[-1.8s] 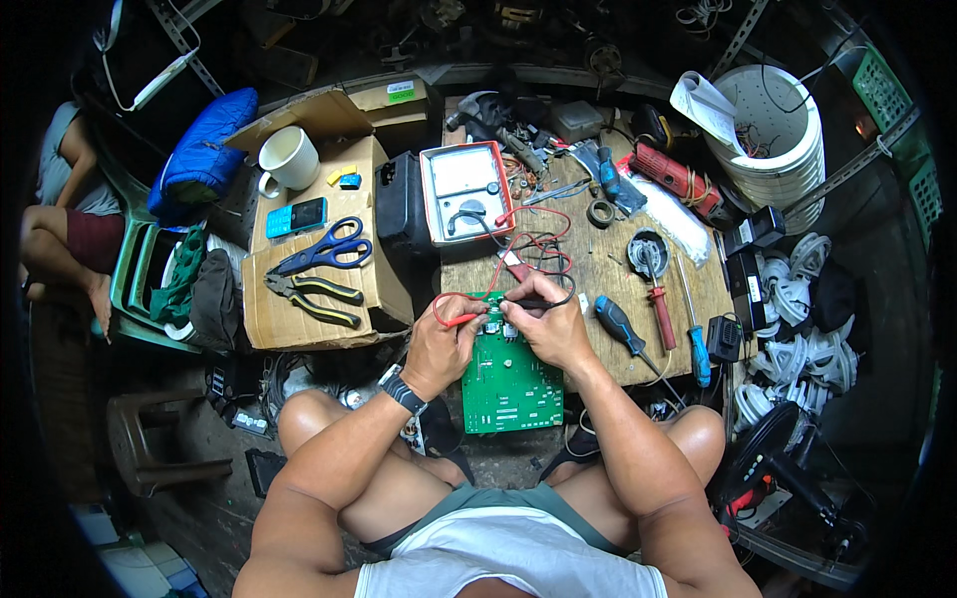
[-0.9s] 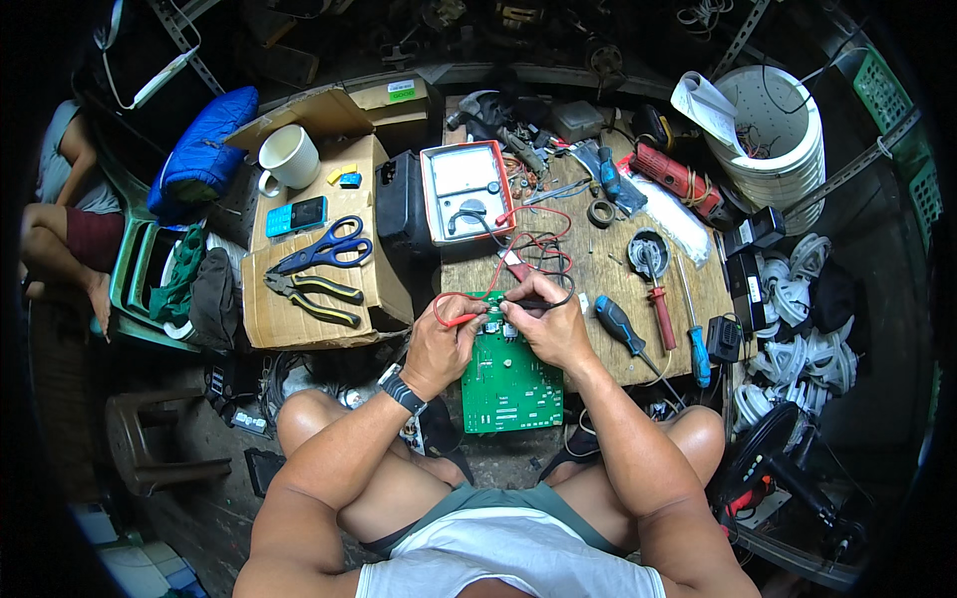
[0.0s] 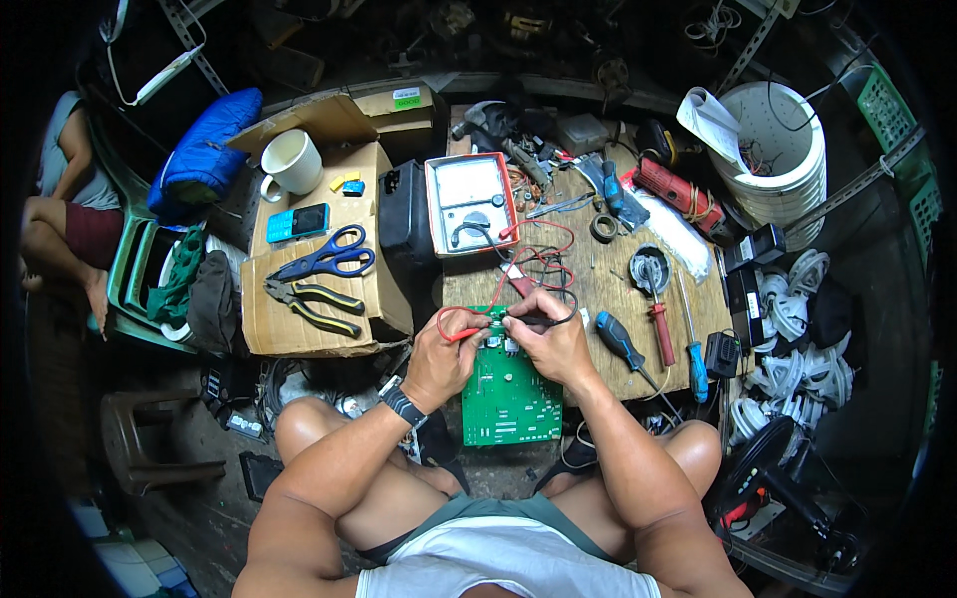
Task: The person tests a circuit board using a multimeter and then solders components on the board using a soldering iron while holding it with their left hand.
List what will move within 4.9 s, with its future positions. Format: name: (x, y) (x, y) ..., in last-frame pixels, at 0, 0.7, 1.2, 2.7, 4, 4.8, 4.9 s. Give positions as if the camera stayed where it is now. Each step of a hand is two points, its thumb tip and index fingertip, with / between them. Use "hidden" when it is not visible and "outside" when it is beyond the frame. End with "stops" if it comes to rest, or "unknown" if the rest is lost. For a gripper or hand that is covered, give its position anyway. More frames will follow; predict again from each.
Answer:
green circuit board: (510, 380) (510, 380) (510, 380) (510, 363) (534, 370) (512, 331) (514, 332)
red-handled soldering iron: (659, 320) (659, 320) (659, 320) (605, 348) (669, 388) (626, 380) (619, 373)
red multimeter probe: (465, 333) (462, 127) hidden (510, 195) stops
black multimeter probe: (531, 318) (530, 186) hidden (490, 202) stops
left hand: (481, 333)/(481, 324) (451, 148)/(440, 137) (473, 291)/(460, 271) (489, 342)/(473, 268) (504, 371)/(509, 319) (485, 351)/(489, 306) (486, 353)/(492, 309)
right hand: (508, 322)/(515, 316) (524, 224)/(537, 199) (683, 298)/(683, 293) (615, 381)/(611, 359) (687, 405)/(686, 368) (642, 385)/(645, 360) (634, 375)/(637, 352)

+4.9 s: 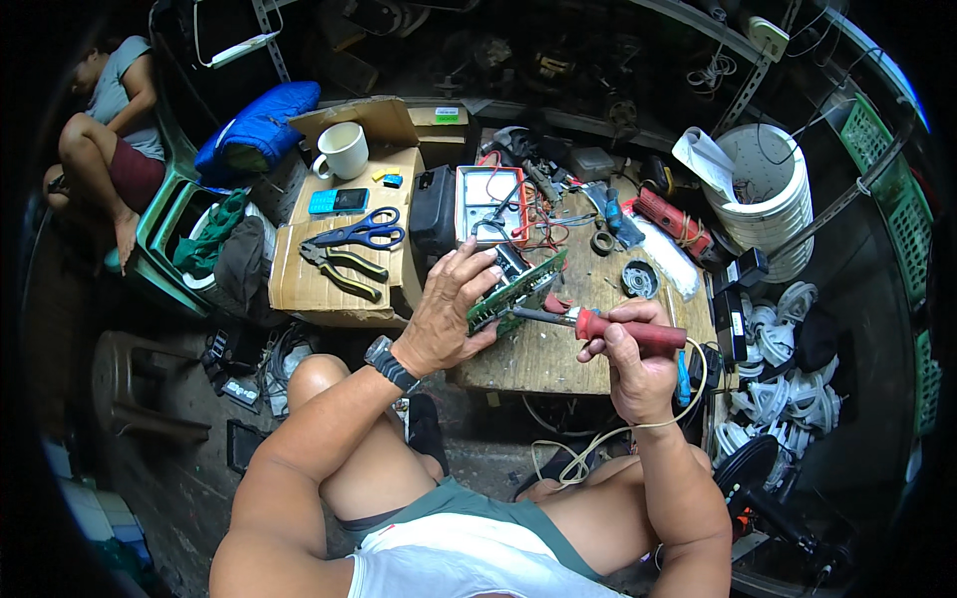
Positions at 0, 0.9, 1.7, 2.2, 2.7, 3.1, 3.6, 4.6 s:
red-handled soldering iron: (600, 326) (619, 341) (602, 341) (600, 337) (585, 359) (572, 374) (572, 383) (573, 386)
left hand: (489, 322)/(500, 271) (504, 276)/(503, 257) (505, 266)/(516, 269) (503, 270)/(513, 267) (503, 266)/(513, 266) (516, 264)/(524, 265) (523, 269)/(527, 266) (527, 271)/(531, 265)
right hand: (613, 330)/(617, 315) (637, 345)/(638, 329) (615, 345)/(618, 331) (612, 342)/(616, 329) (579, 372)/(595, 359) (554, 395)/(576, 384) (558, 400)/(574, 393) (562, 393)/(574, 390)

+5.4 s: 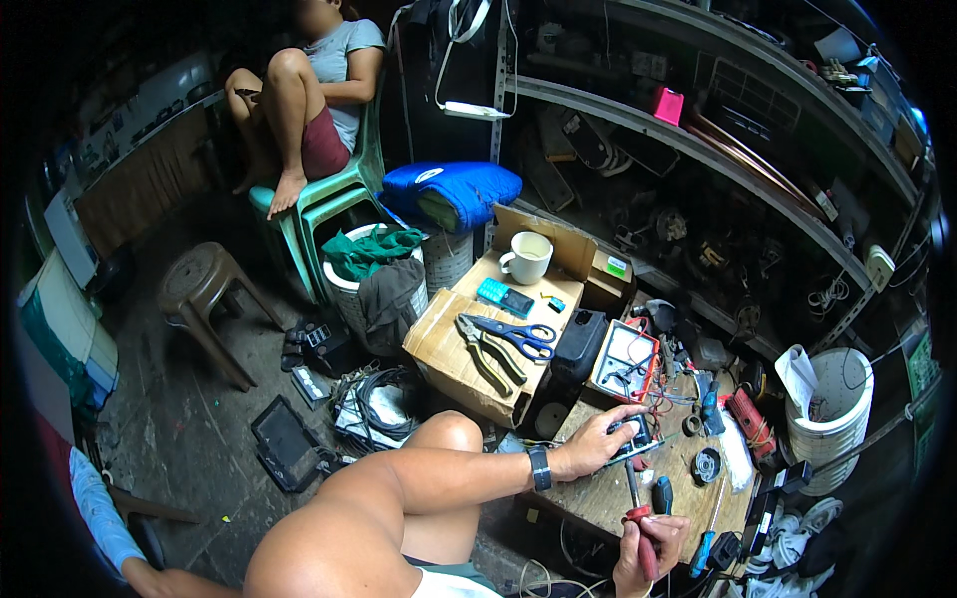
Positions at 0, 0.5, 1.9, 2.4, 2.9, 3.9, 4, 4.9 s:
red-handled soldering iron: (639, 519) (638, 524) (643, 520) (637, 519) (634, 520) (613, 517) (618, 517) (653, 504)
left hand: (636, 428)/(644, 413) (638, 430)/(651, 414) (634, 428)/(648, 410) (633, 425)/(644, 411) (627, 421)/(640, 410) (621, 416)/(628, 404) (620, 416)/(627, 404) (623, 419)/(637, 408)
right hand: (631, 524)/(643, 521) (622, 528)/(642, 527) (639, 524)/(648, 521) (625, 526)/(642, 523) (619, 525)/(640, 521) (595, 522)/(614, 520) (601, 520)/(621, 519) (658, 506)/(660, 502)

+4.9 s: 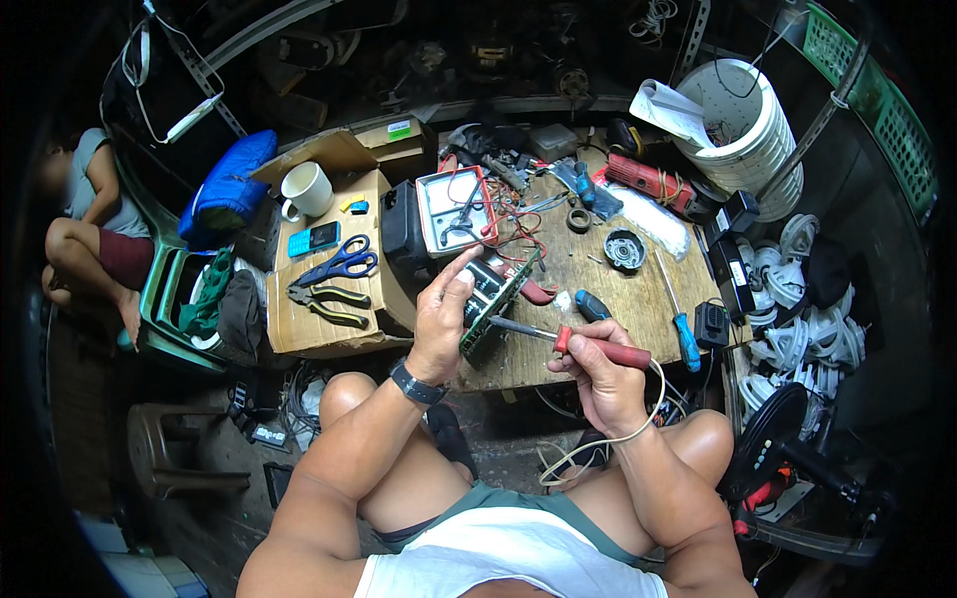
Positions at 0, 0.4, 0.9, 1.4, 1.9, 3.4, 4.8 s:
green circuit board: (496, 300) (501, 301) (502, 305) (501, 305) (508, 302) (521, 295) (513, 295)
red-handled soldering iron: (570, 342) (572, 345) (573, 352) (572, 356) (579, 356) (588, 357) (587, 355)
left hand: (467, 276)/(481, 251) (470, 278)/(485, 253) (471, 279)/(488, 255) (472, 277)/(490, 255) (487, 277)/(497, 255) (499, 281)/(509, 255) (491, 279)/(505, 252)
right hand: (575, 342)/(578, 333) (572, 353)/(578, 341) (566, 365)/(577, 350) (564, 368)/(577, 355) (573, 368)/(587, 353) (585, 364)/(601, 356) (582, 365)/(598, 355)

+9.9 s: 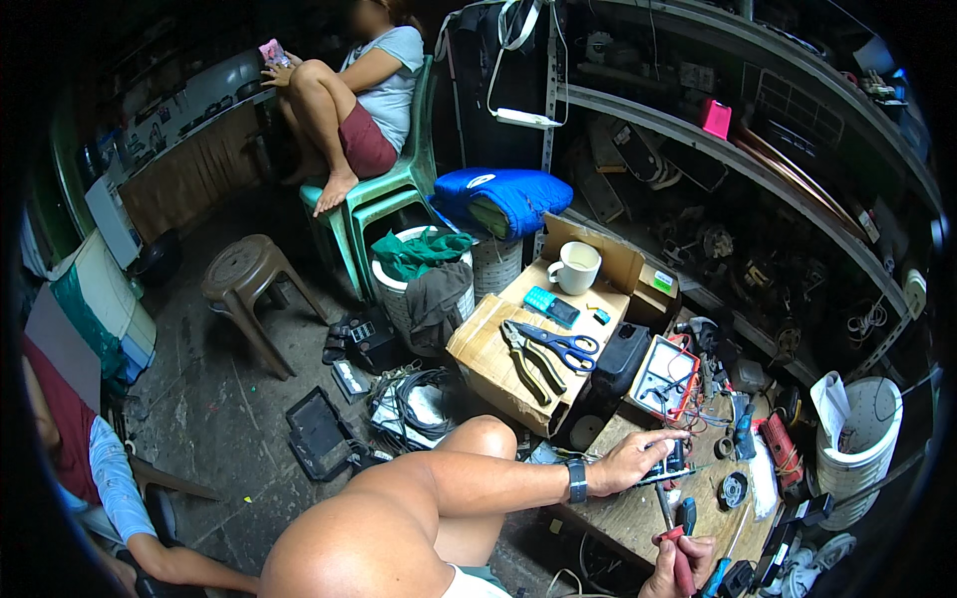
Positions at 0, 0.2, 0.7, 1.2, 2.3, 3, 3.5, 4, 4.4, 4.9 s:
red-handled soldering iron: (674, 538) (674, 538) (672, 538) (674, 539) (673, 537) (672, 541) (670, 543) (659, 541) (631, 539) (652, 536)
left hand: (670, 443)/(689, 435) (670, 443)/(689, 436) (670, 443)/(688, 435) (670, 445)/(688, 437) (674, 447)/(690, 437) (671, 448)/(689, 439) (669, 443)/(682, 435) (660, 438)/(672, 429) stops
right hand: (666, 546)/(677, 539) (666, 546)/(677, 540) (666, 547)/(677, 541) (666, 546)/(676, 540) (668, 545)/(678, 539) (664, 549)/(678, 543) (656, 545)/(673, 546) (643, 543)/(663, 540) (612, 544)/(629, 545) (633, 537)/(656, 538)

